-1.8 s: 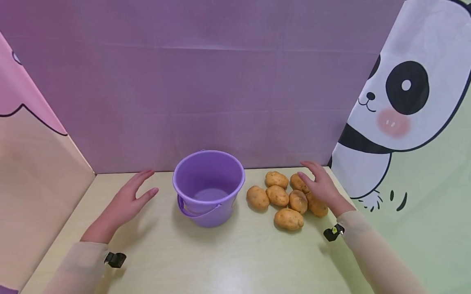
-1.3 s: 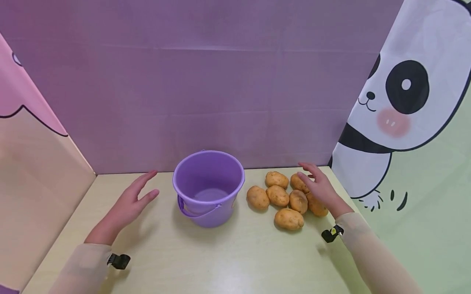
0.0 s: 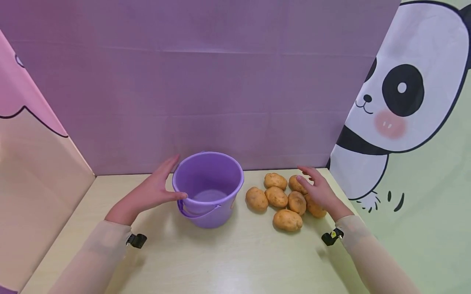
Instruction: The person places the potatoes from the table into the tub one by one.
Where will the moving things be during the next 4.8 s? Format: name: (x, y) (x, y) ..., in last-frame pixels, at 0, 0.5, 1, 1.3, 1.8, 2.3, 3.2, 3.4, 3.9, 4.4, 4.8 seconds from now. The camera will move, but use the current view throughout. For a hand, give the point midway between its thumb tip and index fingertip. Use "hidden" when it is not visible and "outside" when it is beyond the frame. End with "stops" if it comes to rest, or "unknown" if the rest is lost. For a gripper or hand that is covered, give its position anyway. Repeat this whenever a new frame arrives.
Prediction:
yellow-brown potato: (297, 183) (297, 183) (297, 183) (297, 183) (297, 183) (297, 183) (299, 183) (300, 182) (301, 178) (299, 173) (294, 169)
left hand: (178, 173) (186, 175) stops
right hand: (289, 171) (291, 173) (292, 173) (292, 173) (290, 171) (289, 175) (286, 178) (287, 177) (288, 174) (285, 170) (280, 166)

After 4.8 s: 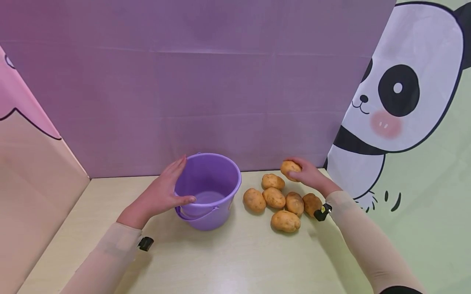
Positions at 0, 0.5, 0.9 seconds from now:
yellow-brown potato: (291, 170) (283, 165) (279, 162)
right hand: (277, 167) (271, 162) (265, 160)

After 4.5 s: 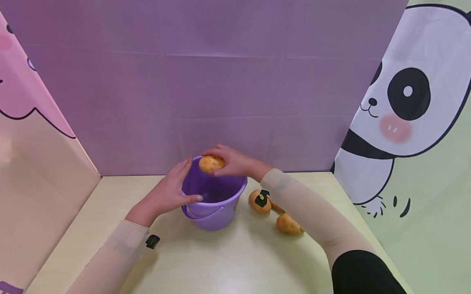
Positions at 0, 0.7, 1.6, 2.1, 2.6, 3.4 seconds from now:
yellow-brown potato: (212, 164) (210, 168) (202, 194) stops
right hand: (201, 165) (199, 168) (211, 161) (238, 162) (256, 169) (264, 174)

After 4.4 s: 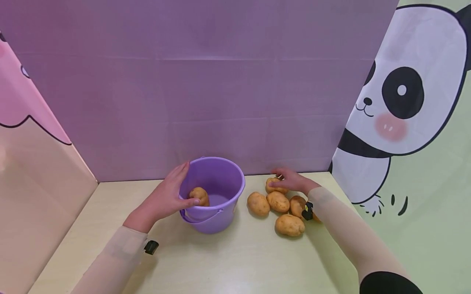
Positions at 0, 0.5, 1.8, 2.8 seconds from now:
yellow-brown potato: (277, 185) (276, 184) (276, 177) (270, 164)
right hand: (262, 178) (261, 181) (262, 175) (257, 164)

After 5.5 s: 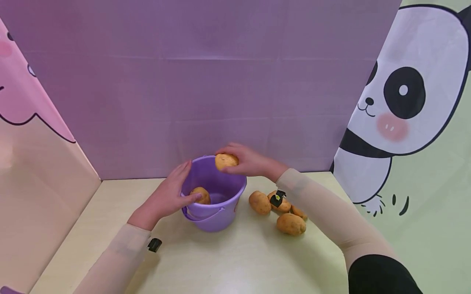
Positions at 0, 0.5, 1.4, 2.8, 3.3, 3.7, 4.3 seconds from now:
yellow-brown potato: (227, 162) (221, 163) (214, 166) (218, 203) stops
right hand: (213, 163) (207, 164) (201, 167) (207, 167) (229, 163) (245, 164) (248, 179)

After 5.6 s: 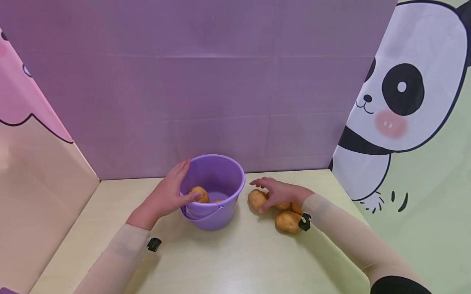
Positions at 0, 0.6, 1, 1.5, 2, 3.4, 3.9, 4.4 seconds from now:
yellow-brown potato: (258, 201) (258, 201) (259, 200) (260, 192) (260, 184) (261, 168) (259, 164) (254, 161)
right hand: (248, 196) (249, 199) (249, 200) (249, 192) (248, 184) (249, 170) (247, 166) (242, 163)

